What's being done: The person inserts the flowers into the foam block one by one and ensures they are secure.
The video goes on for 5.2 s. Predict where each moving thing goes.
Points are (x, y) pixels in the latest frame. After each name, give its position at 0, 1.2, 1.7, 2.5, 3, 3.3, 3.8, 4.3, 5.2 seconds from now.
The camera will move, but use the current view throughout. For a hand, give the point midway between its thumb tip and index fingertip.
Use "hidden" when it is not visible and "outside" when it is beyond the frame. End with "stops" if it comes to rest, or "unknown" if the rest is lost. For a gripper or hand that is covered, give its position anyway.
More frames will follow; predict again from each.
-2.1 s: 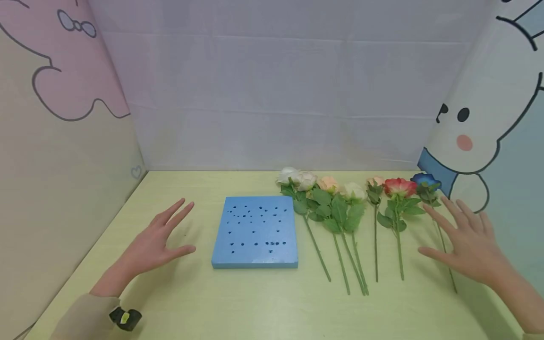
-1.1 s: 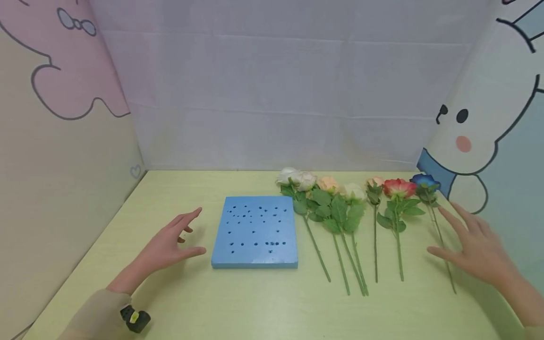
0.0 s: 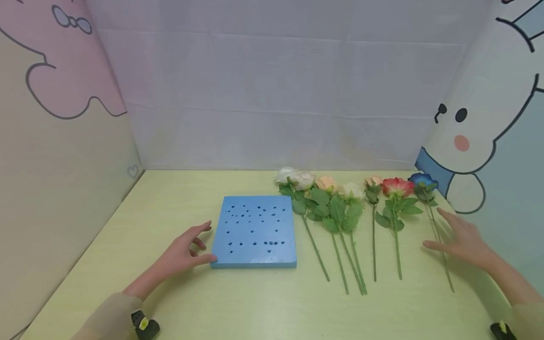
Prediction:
blue rose: (428, 199) (428, 199) (428, 199) (424, 199) (425, 189) (421, 181) (402, 156) (382, 140) (335, 121)
right hand: (430, 224) (433, 224) (434, 224) (427, 221) (428, 211) (422, 201) (405, 183) (382, 172) (335, 164)

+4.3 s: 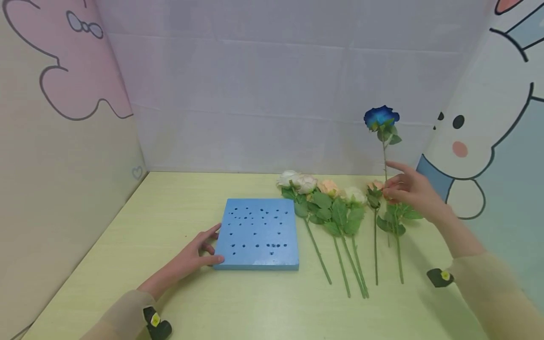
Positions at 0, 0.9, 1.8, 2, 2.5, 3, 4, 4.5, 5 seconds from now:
blue rose: (384, 144) (338, 125) (282, 123) (275, 122) (268, 116) (242, 120) (223, 134) (219, 137) (218, 142)
right hand: (384, 176) (338, 167) (280, 164) (274, 164) (263, 158) (237, 160) (222, 172) (219, 176) (220, 183)

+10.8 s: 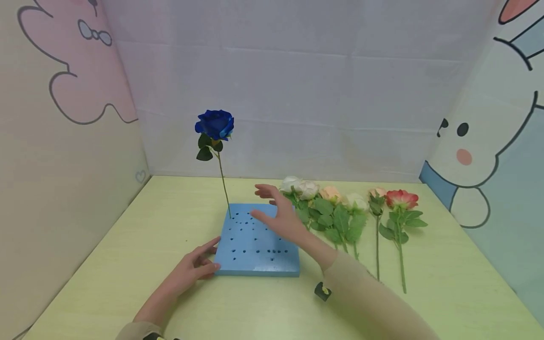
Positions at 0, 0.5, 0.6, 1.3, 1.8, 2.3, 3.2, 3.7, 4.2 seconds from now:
right hand: (252, 199) (279, 214) (284, 216) (324, 224) (361, 224) (382, 220) (396, 233) (396, 236) (404, 234)

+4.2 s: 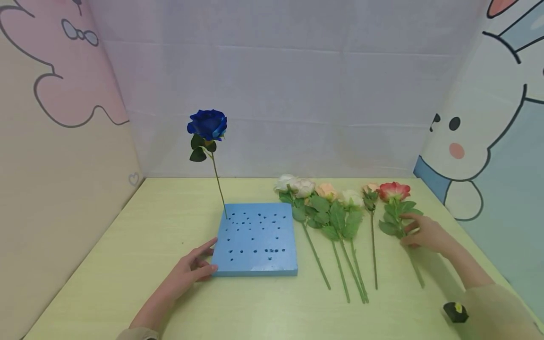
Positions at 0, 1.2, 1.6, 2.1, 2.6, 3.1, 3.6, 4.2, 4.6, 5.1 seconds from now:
red rose: (399, 221) (373, 184) (354, 173) (338, 158) (316, 155) (296, 149) (273, 149) (250, 155) (243, 159) (242, 163)
right hand: (400, 229) (374, 199) (360, 190) (338, 184) (318, 183) (298, 179) (272, 178) (248, 184) (243, 188) (242, 192)

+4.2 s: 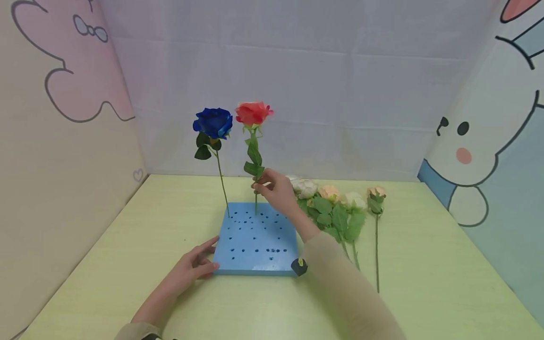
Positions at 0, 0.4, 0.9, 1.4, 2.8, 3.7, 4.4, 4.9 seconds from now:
red rose: (254, 155) (248, 159) (246, 163) stops
right hand: (252, 183) (246, 186) (246, 191) (245, 194) (244, 205) stops

